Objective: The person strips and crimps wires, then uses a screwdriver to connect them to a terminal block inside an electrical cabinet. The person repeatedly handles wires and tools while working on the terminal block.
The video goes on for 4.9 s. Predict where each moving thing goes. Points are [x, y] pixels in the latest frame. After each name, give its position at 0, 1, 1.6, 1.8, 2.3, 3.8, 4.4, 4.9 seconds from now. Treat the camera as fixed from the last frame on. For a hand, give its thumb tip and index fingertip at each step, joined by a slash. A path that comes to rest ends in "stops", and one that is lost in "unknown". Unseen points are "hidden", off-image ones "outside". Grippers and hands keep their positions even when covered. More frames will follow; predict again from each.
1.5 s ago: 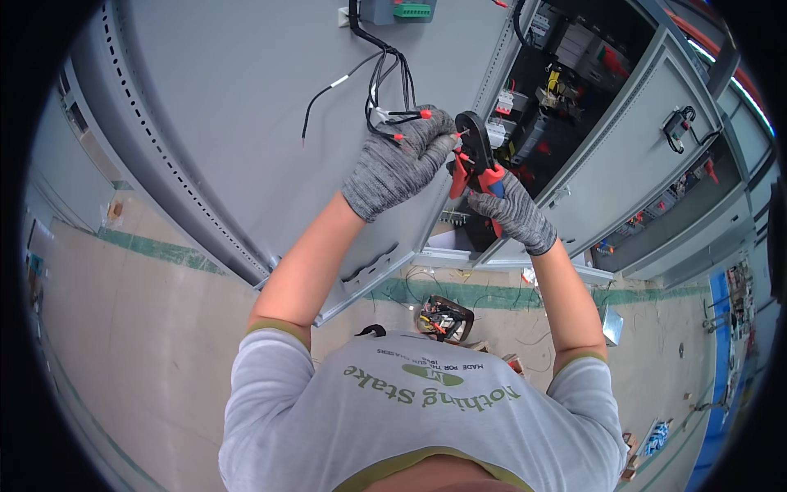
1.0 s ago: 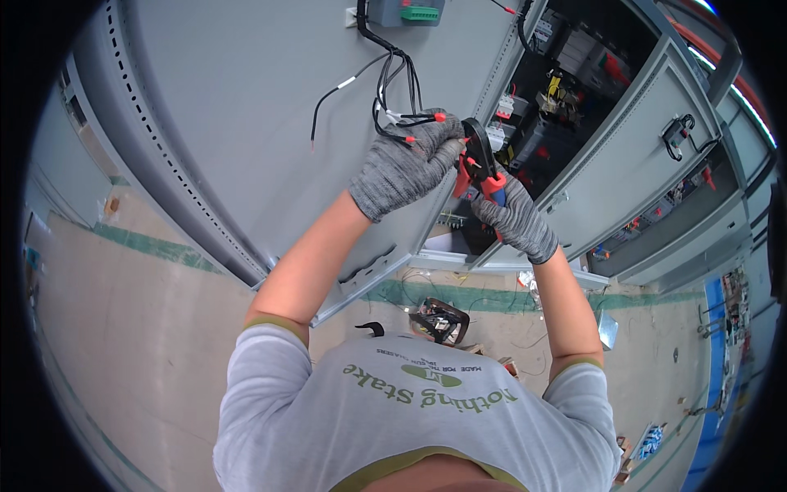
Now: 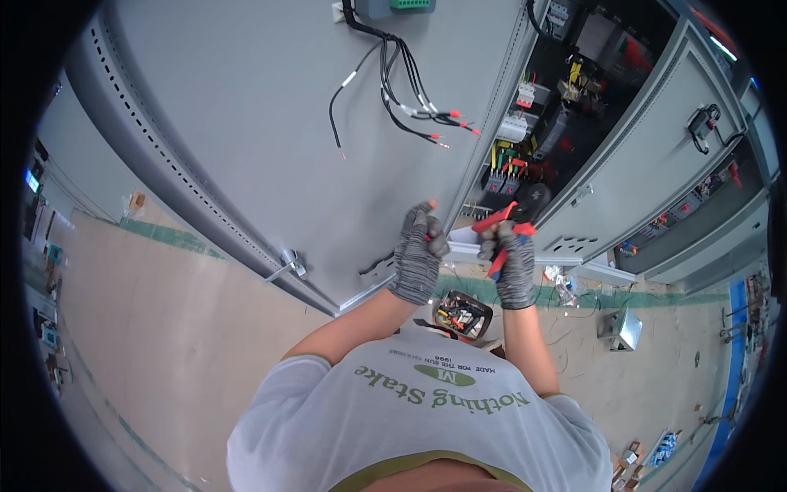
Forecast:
red-handled ferrule crimping pliers: [514, 221] [533, 225] [498, 170] [498, 164] [501, 168] [497, 142] [477, 309] [459, 234]
small red ferrule: hidden [494, 231] [464, 169] [467, 166] [468, 164] [457, 149] stops
left hand: [424, 221]/[443, 205] [413, 205]/[416, 191] [421, 142]/[421, 128] [425, 145]/[423, 134] [419, 149]/[421, 137] [432, 151]/[434, 138] stops
right hand: [499, 225]/[494, 225] [496, 234]/[498, 232] [462, 176]/[468, 170] [463, 172]/[470, 166] [458, 172]/[473, 158] [453, 154]/[462, 145] [460, 325]/[464, 319] [428, 253]/[441, 216]

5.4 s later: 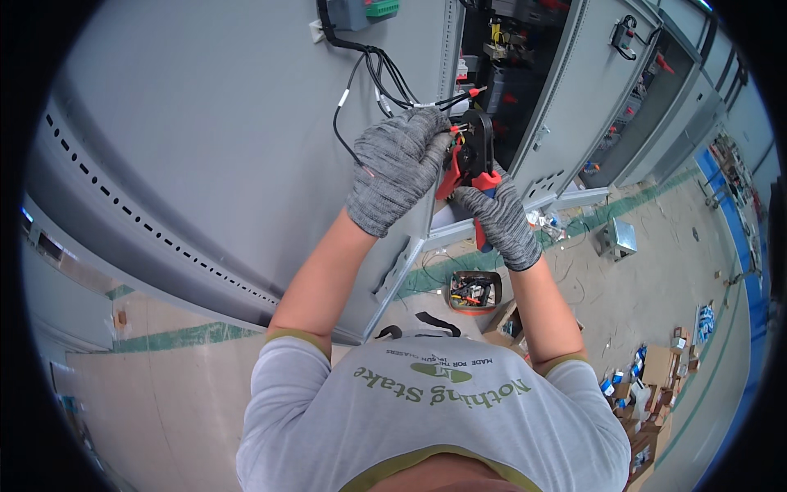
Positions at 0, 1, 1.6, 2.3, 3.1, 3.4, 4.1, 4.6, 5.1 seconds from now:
red-handled ferrule crimping pliers: [475, 169] [493, 179] [472, 230] [480, 215] [532, 124] [534, 123] [516, 121] [479, 308] [487, 221]
small red ferrule: hidden hidden [421, 241] [449, 197] [493, 126] [487, 127] [467, 129] [459, 125] [457, 125]
left hand: [447, 137]/[440, 128] [425, 146]/[421, 125] [381, 217]/[423, 200] [412, 242]/[415, 203] [439, 129]/[441, 115] [444, 130]/[446, 117] [456, 132]/[452, 120] [449, 126]/[446, 118] [440, 125]/[439, 121]
right hand: [458, 193]/[460, 166] [475, 201]/[490, 177] [440, 256]/[448, 238] [458, 238]/[461, 230] [498, 130]/[500, 122] [495, 132]/[495, 121] [487, 131]/[482, 129] [490, 328]/[490, 328] [470, 264]/[460, 230]

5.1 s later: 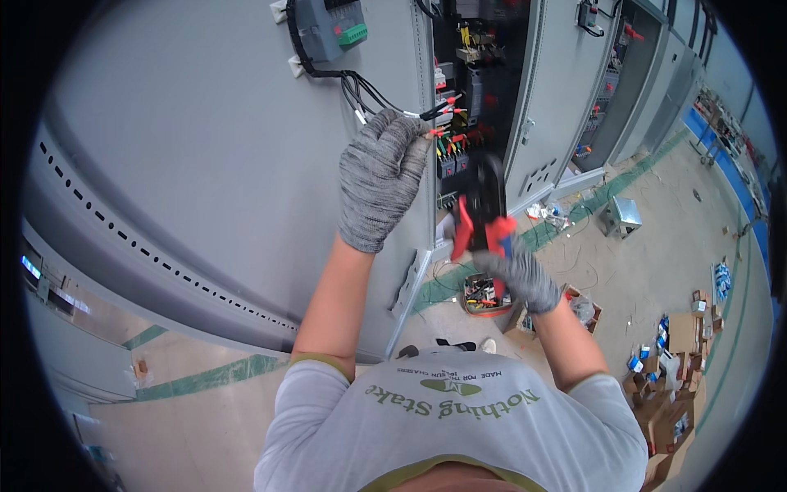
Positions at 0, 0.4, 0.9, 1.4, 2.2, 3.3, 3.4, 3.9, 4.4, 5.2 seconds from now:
red-handled ferrule crimping pliers: [484, 219] [465, 170] [464, 165] [511, 201] [524, 325] [566, 348] [567, 347] [535, 322] [504, 304] [496, 307]
red-handled wire stripper: [565, 328] [565, 328] [565, 328] [565, 328] [565, 328] [565, 328] [562, 325] [534, 289] [501, 292] [496, 288]
small red ferrule: [438, 132] [440, 130] [428, 149] [416, 169] [416, 169] hidden hidden hidden hidden hidden
left hand: [424, 135]/[422, 130] [434, 134]/[432, 124] [433, 133]/[429, 127] [391, 155]/[395, 137] [433, 255]/[432, 247] [500, 335]/[499, 335] [498, 336]/[497, 336] [477, 344]/[475, 343] [468, 351]/[466, 351] [469, 345]/[469, 345]
right hand: [475, 262]/[461, 232] [457, 216]/[455, 181] [458, 199]/[465, 157] [497, 230]/[500, 203] [522, 338]/[526, 329] [557, 359]/[568, 351] [560, 356]/[568, 350] [539, 330]/[541, 320] [502, 306]/[503, 308] [494, 310]/[495, 310]

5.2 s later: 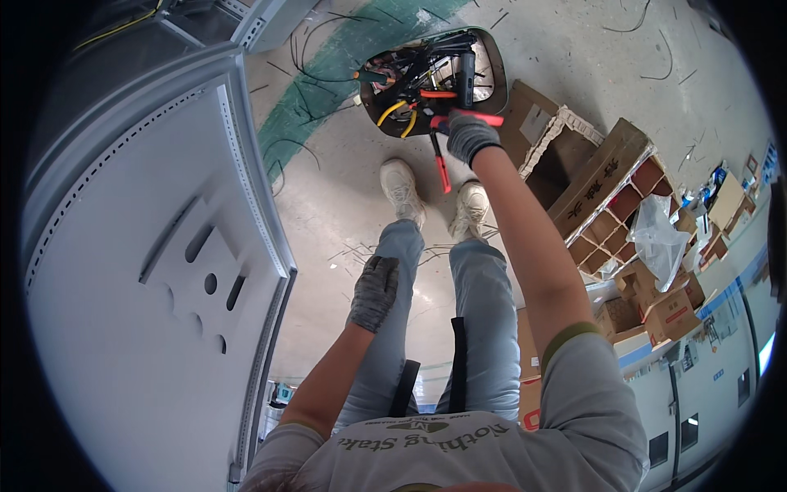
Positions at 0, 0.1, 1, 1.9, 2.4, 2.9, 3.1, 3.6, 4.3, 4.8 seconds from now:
red-handled ferrule crimping pliers: [457, 118] [471, 102] [455, 84] stops
red-handled wire stripper: [437, 145] [451, 134] [422, 109] [422, 109] [422, 109] [422, 109] [422, 109] [422, 109] hidden hidden
blue and white screwdriver: hidden hidden hidden hidden hidden hidden hidden [385, 109] [503, 260] hidden
left hand: [395, 271]/[396, 262] [400, 269]/[401, 261] [452, 243]/[453, 236] [456, 244]/[455, 236] [456, 242]/[454, 233] [455, 239]/[453, 230] [460, 241]/[458, 233] [460, 238]/[460, 230] [380, 333]/[379, 318] outside
right hand: [451, 134]/[454, 126] [458, 119]/[463, 111] [422, 62]/[408, 40] [443, 79]/[441, 53] [389, 108]/[390, 99] [388, 106]/[388, 100] [389, 108]/[383, 103] [384, 119]/[378, 106] [478, 282]/[480, 267] unknown

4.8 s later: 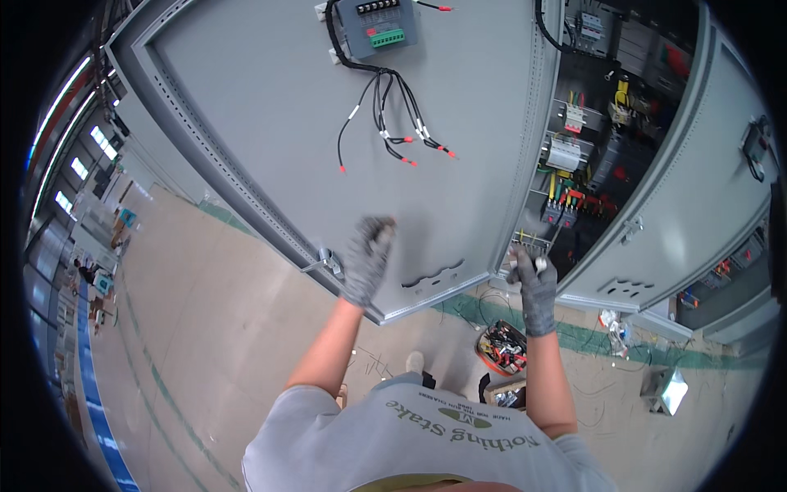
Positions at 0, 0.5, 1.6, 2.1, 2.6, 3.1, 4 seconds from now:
bundle of black wires: [390, 108] [411, 104] [399, 119] [391, 122] [391, 115] [393, 112] [385, 118]
blue and white screwdriver: [540, 262] [443, 64] [394, 60] [392, 60] [394, 55] [398, 52] [391, 56]
small red ferrule: [343, 170] [343, 170] [338, 189] [330, 179] [323, 170] [315, 160] [315, 160]
left hand: [391, 231]/[391, 224] [379, 81]/[376, 82] [388, 106]/[389, 116] [383, 154]/[386, 171] [371, 148]/[383, 177] [384, 96]/[398, 98] [389, 118]/[398, 134]
right hand: [521, 253]/[515, 253] [418, 69]/[426, 76] [375, 72]/[385, 72] [374, 73]/[390, 70] [371, 70]/[386, 65] [376, 68]/[385, 72] [370, 71]/[381, 74]

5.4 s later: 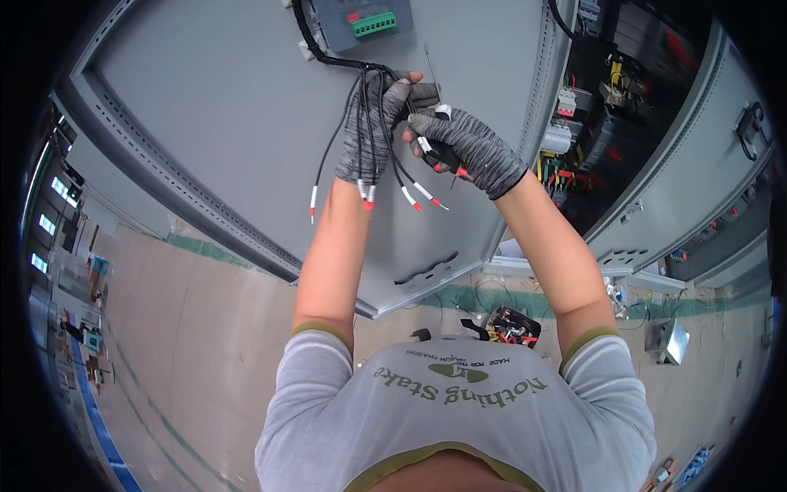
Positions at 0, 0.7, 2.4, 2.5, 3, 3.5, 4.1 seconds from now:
bundle of black wires: [384, 129] [396, 139] [386, 138] stops
blue and white screwdriver: [443, 112] [480, 168] [389, 50] [399, 44] [535, 72] [521, 278] [506, 348]
green terminal block: [374, 23] [374, 23] [384, 33] [387, 31] [474, 83] [413, 281] [441, 328]
left hand: [404, 78]/[415, 79] [411, 82]/[419, 80] [370, 44]/[360, 17] [371, 44]/[360, 17] [448, 134]/[440, 58] [436, 323]/[419, 254] [443, 354]/[451, 309]
right hand: [418, 117]/[411, 123] [449, 176]/[450, 196] [402, 47]/[367, 6] [402, 46]/[368, 7] [449, 123]/[478, 80] [517, 301]/[524, 271] [529, 364]/[535, 351]

